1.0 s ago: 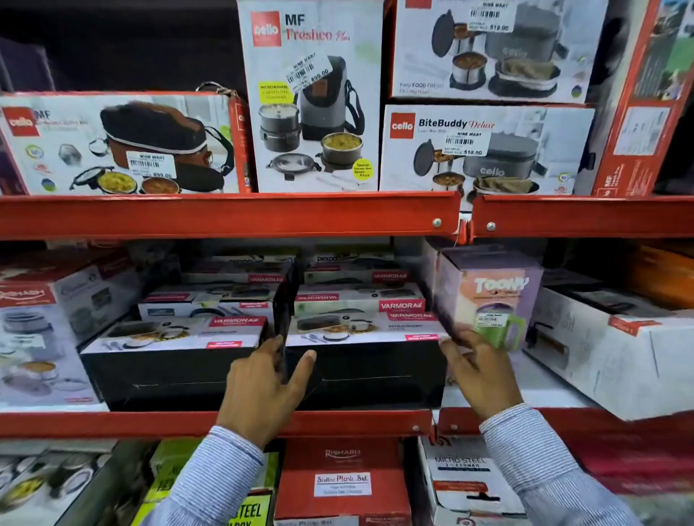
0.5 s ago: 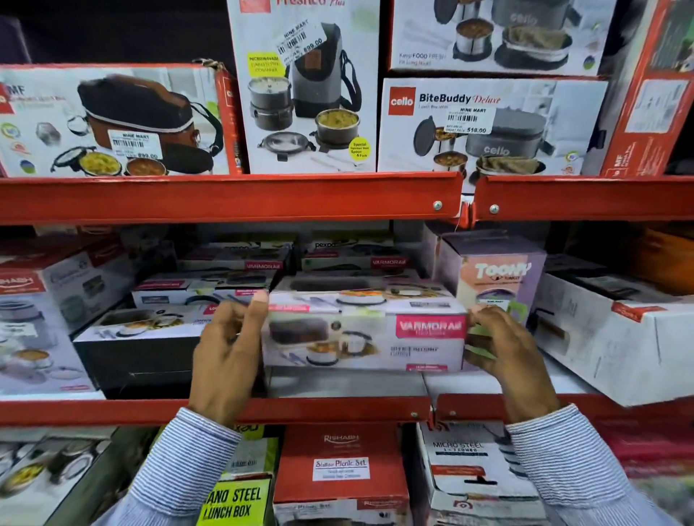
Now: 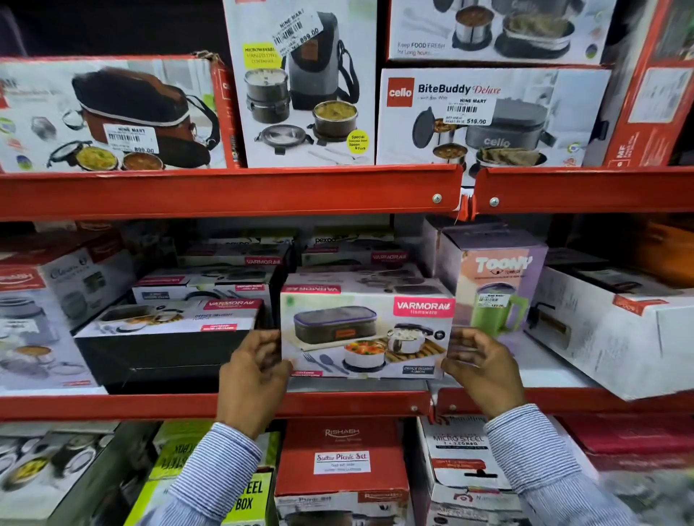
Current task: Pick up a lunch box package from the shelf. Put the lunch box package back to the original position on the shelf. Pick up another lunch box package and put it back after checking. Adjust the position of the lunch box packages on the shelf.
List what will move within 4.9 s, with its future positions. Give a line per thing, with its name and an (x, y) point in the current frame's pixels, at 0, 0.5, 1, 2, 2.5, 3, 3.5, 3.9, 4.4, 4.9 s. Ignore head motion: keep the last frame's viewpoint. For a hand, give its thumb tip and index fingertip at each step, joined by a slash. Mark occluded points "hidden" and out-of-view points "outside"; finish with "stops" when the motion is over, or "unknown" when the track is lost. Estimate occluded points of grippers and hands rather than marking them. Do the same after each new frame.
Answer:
white and pink Varmora lunch box package: (367, 330) (361, 345) stops
white and pink Varmora lunch box package: (169, 343) (169, 343) (169, 343) (146, 324) (182, 346) (186, 348) (171, 350) stops
left hand: (289, 365)/(283, 341) (288, 384)/(274, 356) (96, 370)/(77, 353) (62, 352)/(49, 343) (98, 385)/(95, 356) (105, 382)/(104, 349) (91, 377)/(77, 347) (177, 387)/(178, 379) (302, 389)/(265, 350) (307, 383)/(274, 341)
right hand: (438, 366)/(446, 339) (441, 367)/(452, 344) (249, 356)/(260, 330) (224, 336)/(232, 335) (247, 379)/(263, 370) (248, 378)/(271, 356) (247, 389)/(265, 363) (361, 395)/(357, 380) (426, 387)/(452, 353) (430, 390)/(442, 354)

